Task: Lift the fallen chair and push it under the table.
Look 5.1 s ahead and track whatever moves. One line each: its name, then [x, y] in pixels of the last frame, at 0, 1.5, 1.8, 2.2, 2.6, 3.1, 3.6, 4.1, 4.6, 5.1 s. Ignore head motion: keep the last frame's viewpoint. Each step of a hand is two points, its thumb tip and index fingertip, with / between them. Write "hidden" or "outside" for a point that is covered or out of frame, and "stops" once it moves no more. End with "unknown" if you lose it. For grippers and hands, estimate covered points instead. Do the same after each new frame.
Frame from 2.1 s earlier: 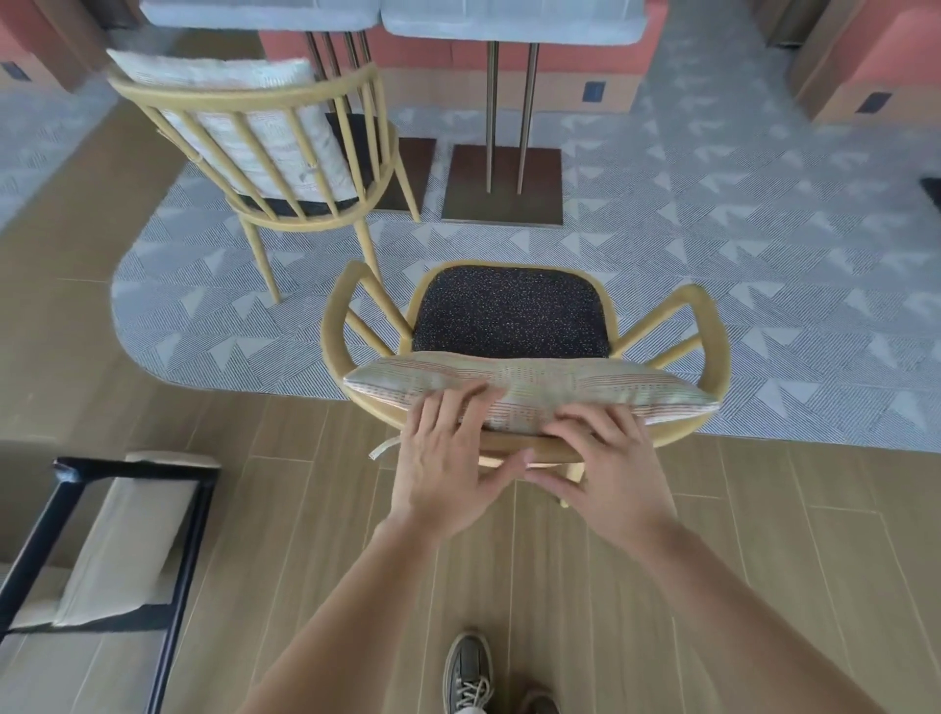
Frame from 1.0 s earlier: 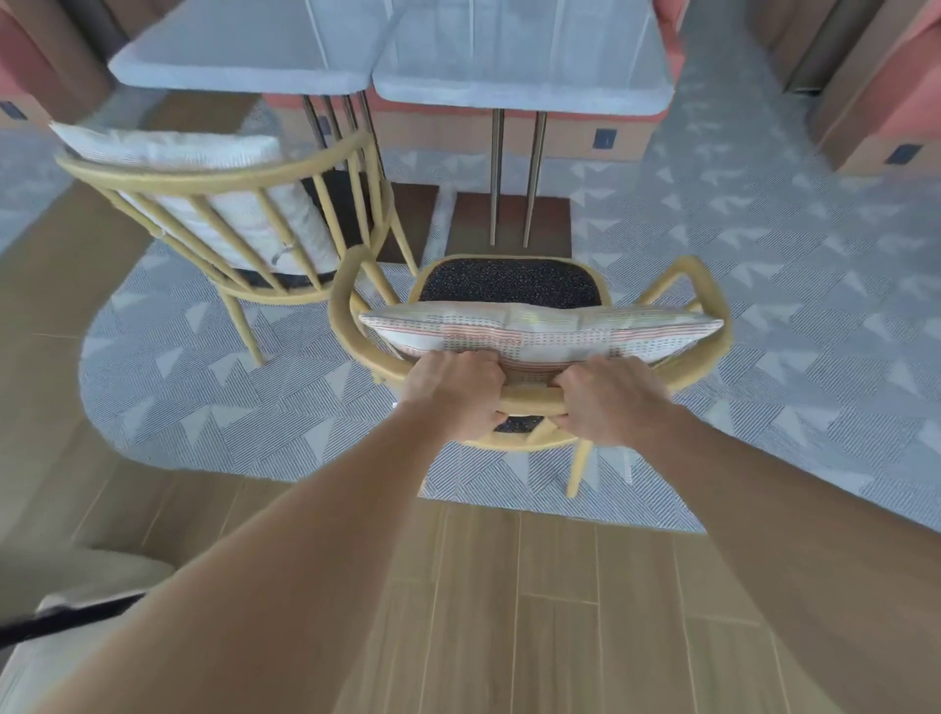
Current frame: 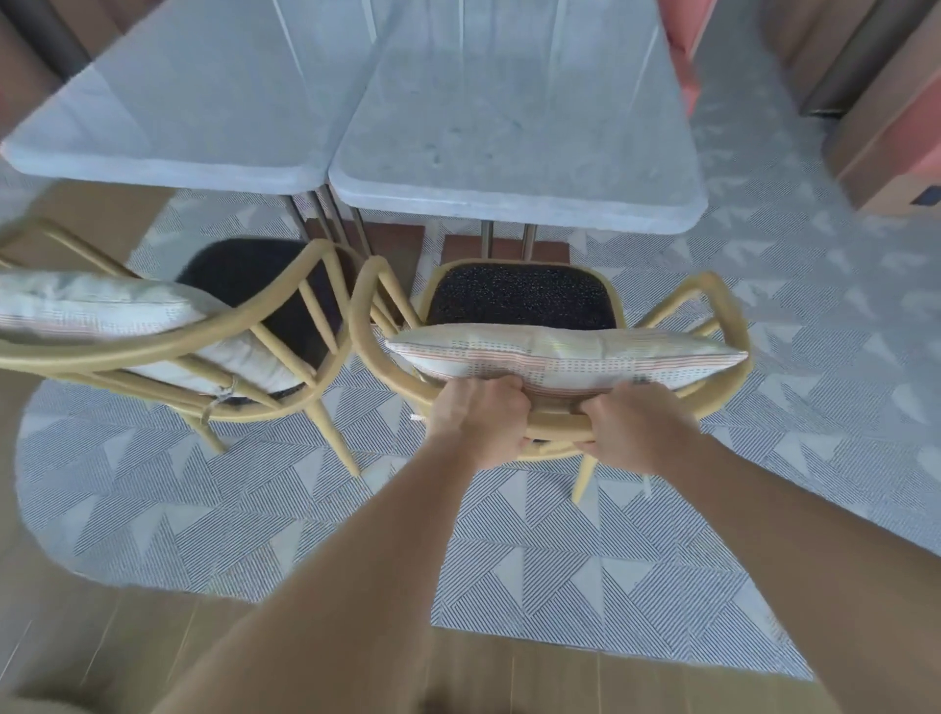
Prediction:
wooden spindle chair with striped cushion: [537, 353] [480, 375] [522, 385] [513, 385] [495, 372] [508, 377] [536, 389] [536, 389] [536, 389] hidden
left hand: [532, 426]/[514, 416] [453, 450]/[436, 441] [499, 460]/[487, 449] [492, 456]/[482, 445] [471, 445]/[456, 430] [491, 452]/[472, 440] [397, 448]/[387, 402] unknown
right hand: [567, 433]/[587, 427] [507, 451]/[519, 450] [544, 468]/[559, 460] [542, 464]/[556, 465] [519, 450]/[529, 450] [548, 452]/[554, 456] [484, 464]/[504, 423] unknown

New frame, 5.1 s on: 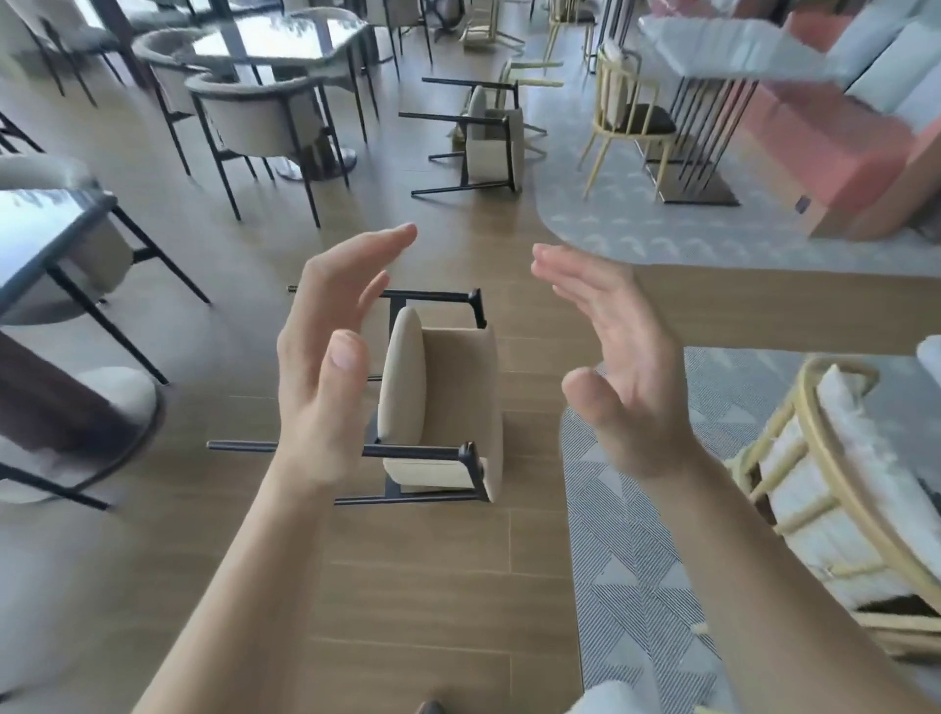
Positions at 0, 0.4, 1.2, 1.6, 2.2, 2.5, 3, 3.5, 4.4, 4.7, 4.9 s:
beige armchair with black legs: [423, 400] [423, 400] [423, 400] [423, 400] [423, 400] [423, 400] [445, 430] [436, 426] [349, 324] [299, 321] [281, 321]
left hand: [351, 290]/[400, 223] [615, 168]/[594, 138] [554, 43]/[513, 43] [550, 50]/[506, 58] [500, 284]/[476, 294] [489, 376]/[472, 388] [495, 464]/[498, 468] [483, 456]/[483, 468] [381, 344]/[384, 370] [316, 333]/[326, 360] [289, 335]/[305, 359]
right hand: [566, 344]/[544, 260] [705, 181]/[643, 160] [588, 48]/[539, 58] [542, 55]/[499, 62] [490, 267]/[469, 278] [480, 361]/[467, 365] [496, 412]/[503, 414] [485, 400]/[483, 404] [397, 283]/[404, 287] [341, 272]/[359, 274] [318, 270]/[341, 271]

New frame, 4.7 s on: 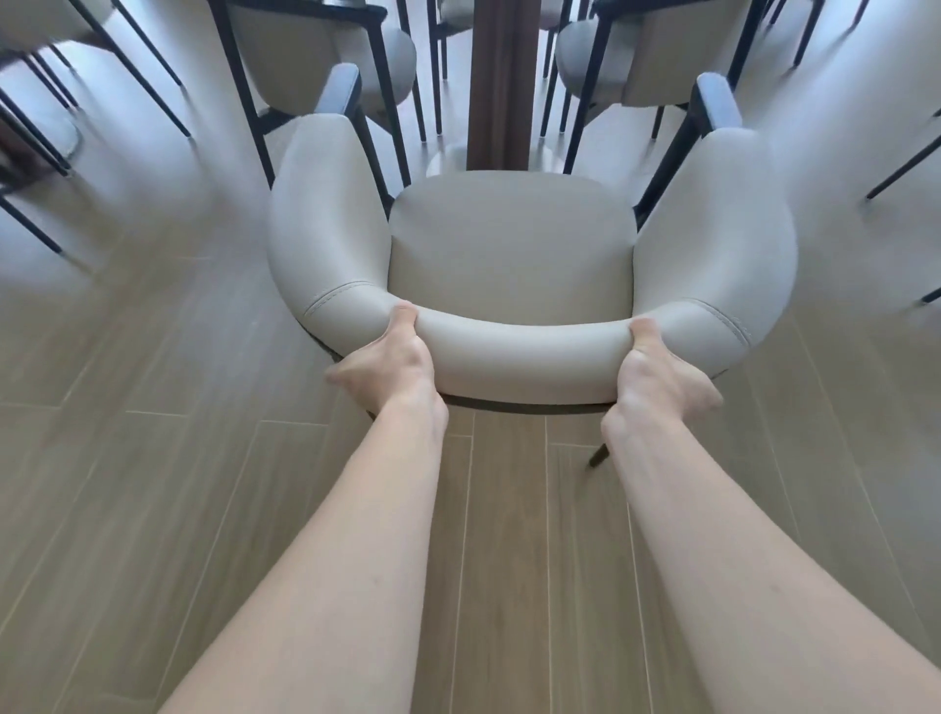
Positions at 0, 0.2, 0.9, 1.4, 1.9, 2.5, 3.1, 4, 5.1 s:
beige armchair with black legs: [515, 280] [513, 257] [518, 230] [521, 228] [518, 165] [519, 106] [521, 101] [514, 121] [521, 123]
left hand: [411, 300]/[384, 342] [413, 256]/[379, 303] [415, 208]/[364, 252] [460, 276]/[500, 229] [471, 198]/[504, 152] [499, 129]/[512, 77] [494, 124]/[510, 74] [493, 147]/[485, 112] [504, 148]/[495, 119]
right hand: [633, 312]/[668, 362] [628, 265]/[668, 320] [620, 211]/[684, 273] [597, 289]/[566, 243] [575, 203]/[553, 163] [568, 126]/[552, 89] [559, 125]/[550, 83] [576, 162]/[562, 127] [573, 151]/[568, 119]

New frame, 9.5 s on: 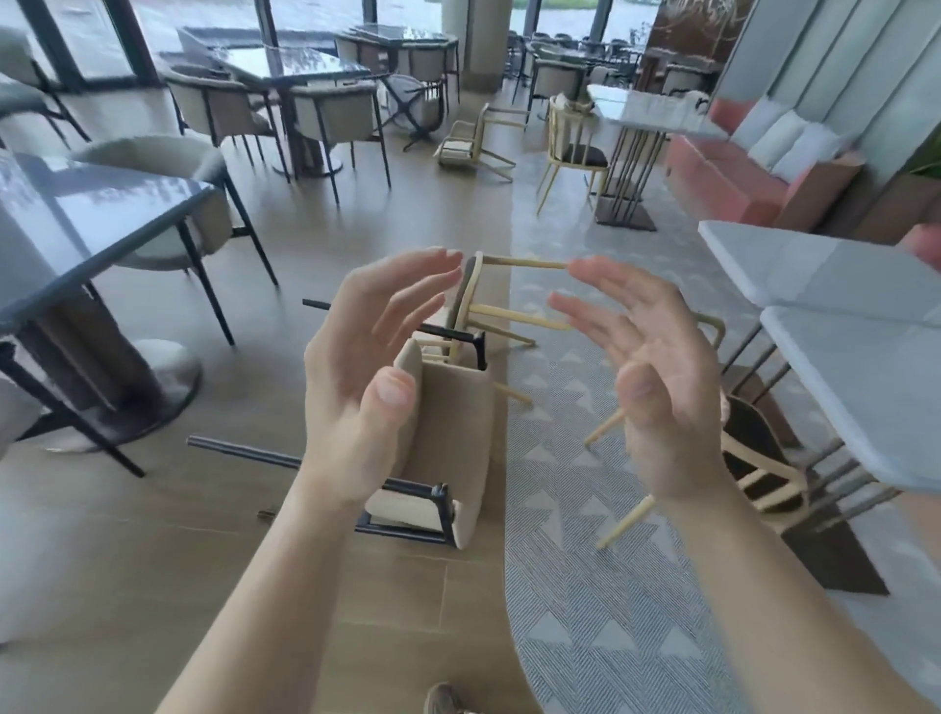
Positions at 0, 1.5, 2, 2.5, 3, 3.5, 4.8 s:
beige armchair with black legs: [431, 439] [431, 439] [431, 439] [431, 439] [406, 475] [415, 472] [329, 374]
left hand: [410, 334]/[442, 259] [495, 219]/[446, 221] [468, 361]/[443, 361] [445, 464]/[445, 457] [460, 492]/[481, 478] [463, 491]/[462, 506] [372, 406]/[368, 427]
right hand: [625, 332]/[584, 263] [507, 206]/[467, 204] [472, 350]/[452, 347] [463, 449]/[456, 444] [472, 459]/[486, 456] [469, 459]/[469, 456] [401, 361]/[405, 362]

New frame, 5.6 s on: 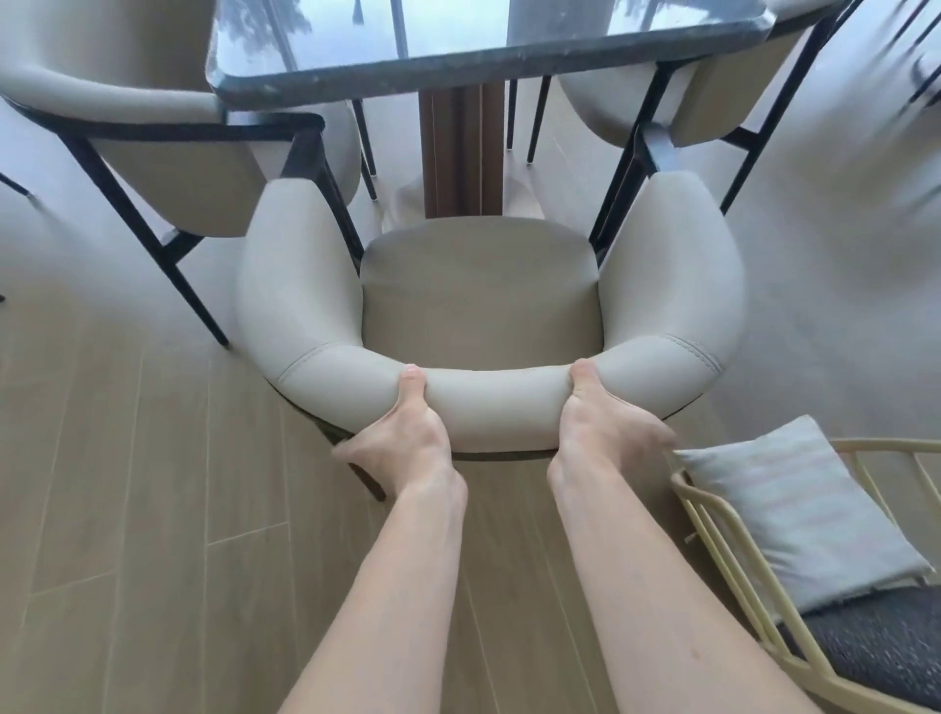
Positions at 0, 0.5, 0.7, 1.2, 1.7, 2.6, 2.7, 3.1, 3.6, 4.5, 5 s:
beige armchair with black legs: [485, 321] [424, 246] [435, 263] [507, 361] [570, 333] [594, 160] [591, 147] [613, 150] [673, 158] [627, 180] [606, 181]
left hand: [414, 361]/[379, 418] [411, 336]/[322, 401] [461, 404]/[397, 309] [461, 503]/[459, 431] [511, 510]/[505, 433] [557, 338]/[537, 278] [561, 335]/[544, 271] [561, 340]/[558, 273] [624, 336]/[614, 272] [594, 335]/[582, 277] [573, 327]/[570, 265]
right hand: [580, 358]/[626, 410] [568, 319]/[697, 304] [496, 456]/[502, 329] [568, 480]/[542, 417] [626, 499]/[591, 427] [621, 322]/[594, 257] [621, 320]/[592, 260] [618, 321]/[607, 273] [680, 319]/[667, 271] [651, 319]/[639, 272] [640, 307]/[623, 257]

